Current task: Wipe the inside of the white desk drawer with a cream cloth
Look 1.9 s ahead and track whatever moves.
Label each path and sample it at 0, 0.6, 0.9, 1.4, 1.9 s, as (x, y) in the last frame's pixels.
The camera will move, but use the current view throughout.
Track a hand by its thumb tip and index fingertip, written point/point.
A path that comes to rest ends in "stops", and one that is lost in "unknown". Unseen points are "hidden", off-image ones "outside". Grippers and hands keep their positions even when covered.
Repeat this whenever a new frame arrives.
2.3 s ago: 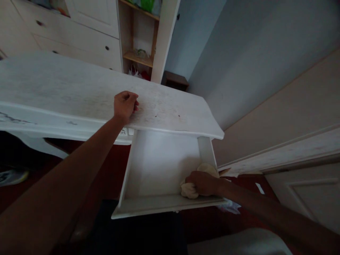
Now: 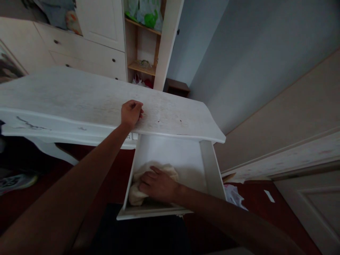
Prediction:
cream cloth: (149, 184) (182, 148) (187, 151) (199, 194) (173, 187)
right hand: (144, 189)/(142, 188) (186, 147)/(184, 146) (193, 153)/(190, 150) (200, 193)/(191, 185) (173, 186)/(165, 183)

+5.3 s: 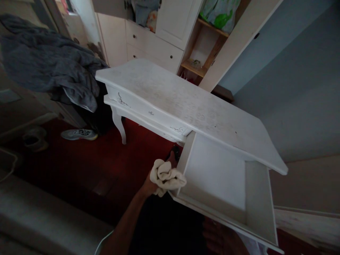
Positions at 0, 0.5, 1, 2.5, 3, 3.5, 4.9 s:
cream cloth: hidden (179, 171) (188, 138) hidden (196, 183) (240, 193) (282, 203)
right hand: (220, 223)/(209, 221) (219, 222)/(208, 220) (220, 224)/(207, 221) (220, 222)/(210, 218) (225, 231)/(213, 223) unknown

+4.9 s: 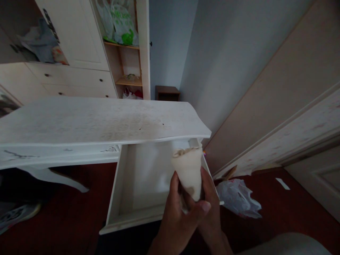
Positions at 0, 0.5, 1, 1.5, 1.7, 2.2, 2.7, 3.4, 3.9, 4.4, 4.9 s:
cream cloth: (189, 172) (182, 187) (206, 192) (227, 155) (214, 149) (200, 146) (208, 172) (206, 195) (206, 151) (200, 170) (212, 199)
white desk drawer: (157, 183) (157, 183) (157, 183) (157, 183) (157, 183) (157, 183) (157, 183) (157, 183) (157, 183) (157, 183) (167, 178)
left hand: (199, 199)/(182, 172) (185, 184)/(178, 169) (201, 198)/(196, 164) (203, 223)/(207, 191) (193, 206)/(201, 192) (195, 205)/(201, 200) (198, 204)/(201, 199) (203, 201)/(206, 197) (203, 202)/(206, 197) (198, 207)/(204, 199) (207, 216)/(214, 202)
right hand: (188, 185)/(198, 165) (197, 200)/(202, 165) (210, 199)/(199, 179) (224, 154)/(224, 148) (214, 152)/(216, 142) (201, 149)/(202, 140) (209, 173)/(206, 167) (203, 191)/(198, 183) (208, 154)/(210, 144) (198, 174)/(197, 167) (215, 192)/(212, 186)

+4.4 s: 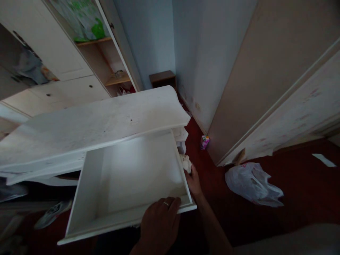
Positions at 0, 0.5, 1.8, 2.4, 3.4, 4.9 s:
cream cloth: (186, 164) (200, 196) (190, 216) (173, 169) (163, 150) (161, 151)
white desk drawer: (132, 183) (130, 182) (130, 176) (134, 154) (132, 147) (132, 147)
left hand: (172, 211)/(180, 201) (167, 228)/(173, 213) (129, 216)/(146, 218) (130, 164)/(145, 172) (126, 154)/(126, 162) (76, 133)/(83, 132)
right hand: (183, 168)/(184, 160) (200, 189)/(203, 180) (194, 215)/(208, 197) (172, 166)/(184, 154) (162, 146)/(172, 138) (160, 154)/(156, 147)

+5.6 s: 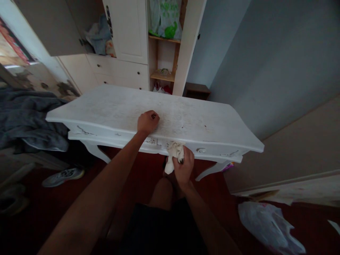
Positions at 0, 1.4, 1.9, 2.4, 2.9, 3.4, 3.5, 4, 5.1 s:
cream cloth: (175, 154) (185, 161) (223, 165) (208, 159) (204, 157) (228, 161) (236, 165) (271, 145) (204, 118)
right hand: (176, 155)/(181, 145) (186, 164)/(181, 154) (220, 166)/(214, 156) (210, 164)/(204, 153) (205, 158)/(201, 152) (231, 164)/(227, 157) (236, 166)/(234, 160) (266, 147)/(283, 136) (207, 124)/(208, 110)

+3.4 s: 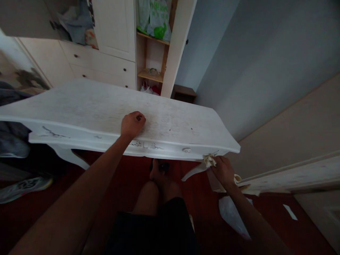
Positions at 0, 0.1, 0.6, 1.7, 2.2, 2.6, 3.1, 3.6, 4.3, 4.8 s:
cream cloth: (212, 162) (218, 165) (247, 148) (191, 121) (191, 121) (190, 120) (188, 121) (194, 120) (194, 119) (191, 119)
left hand: (143, 118)/(144, 119) (143, 118)/(144, 119) (143, 118)/(145, 119) (144, 119)/(147, 121) (146, 122)/(148, 124) (145, 122)/(147, 125) (142, 118)/(143, 120) (138, 117)/(138, 118) (139, 117)/(138, 119) (141, 118)/(141, 119)
right hand: (214, 165)/(211, 159) (218, 166)/(217, 160) (243, 150)/(256, 140) (193, 127)/(195, 114) (194, 126)/(197, 114) (192, 127)/(194, 116) (193, 127)/(196, 115) (191, 126)/(190, 113) (193, 123)/(190, 122) (197, 122)/(194, 127)

